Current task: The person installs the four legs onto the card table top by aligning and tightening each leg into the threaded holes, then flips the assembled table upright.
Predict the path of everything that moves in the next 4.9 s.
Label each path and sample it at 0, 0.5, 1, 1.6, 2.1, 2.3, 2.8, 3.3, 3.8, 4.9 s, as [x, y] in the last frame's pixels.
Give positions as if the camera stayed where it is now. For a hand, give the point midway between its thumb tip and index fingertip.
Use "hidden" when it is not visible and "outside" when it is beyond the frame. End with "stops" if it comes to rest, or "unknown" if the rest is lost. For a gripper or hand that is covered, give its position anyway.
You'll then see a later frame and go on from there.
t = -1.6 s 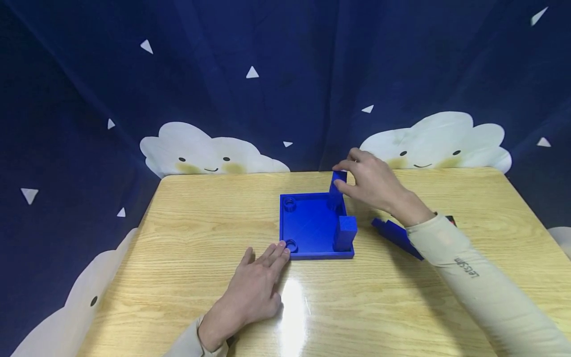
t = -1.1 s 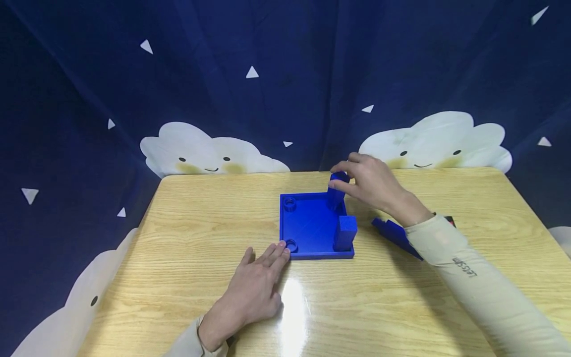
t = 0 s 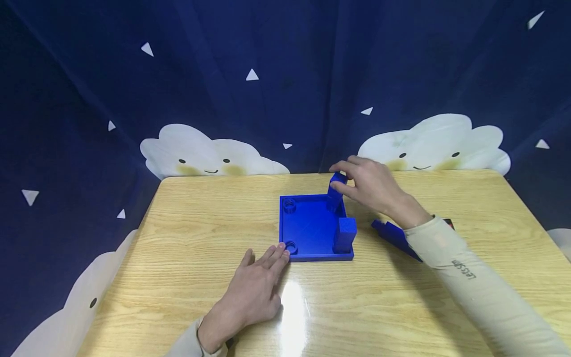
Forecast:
blue table leg: [398, 239] [398, 239] [398, 239] [398, 239] [398, 239] [398, 239] [398, 239] [398, 239] [403, 240] [400, 190]
right hand: [334, 178] [338, 180] [339, 179] [341, 179] [342, 179] [348, 180] [397, 220] [413, 241] [415, 249] [416, 195]

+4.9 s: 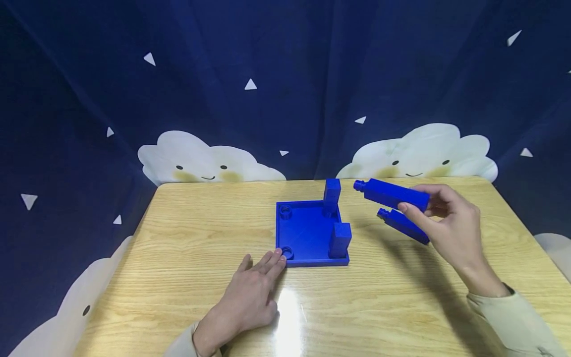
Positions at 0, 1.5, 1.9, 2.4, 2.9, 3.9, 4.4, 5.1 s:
blue table leg: [393, 194] [303, 186] [297, 191] [291, 193] [285, 198] stops
right hand: [408, 200] [311, 182] [303, 186] [294, 187] [284, 188] [278, 188] stops

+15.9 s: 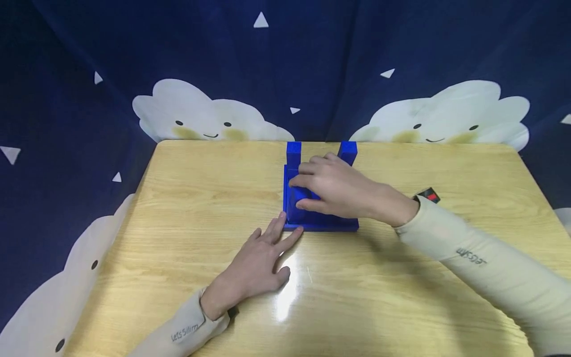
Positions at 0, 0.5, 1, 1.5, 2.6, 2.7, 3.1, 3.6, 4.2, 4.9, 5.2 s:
right hand: [296, 195] [288, 196] [289, 204] [294, 197] [295, 201] stops

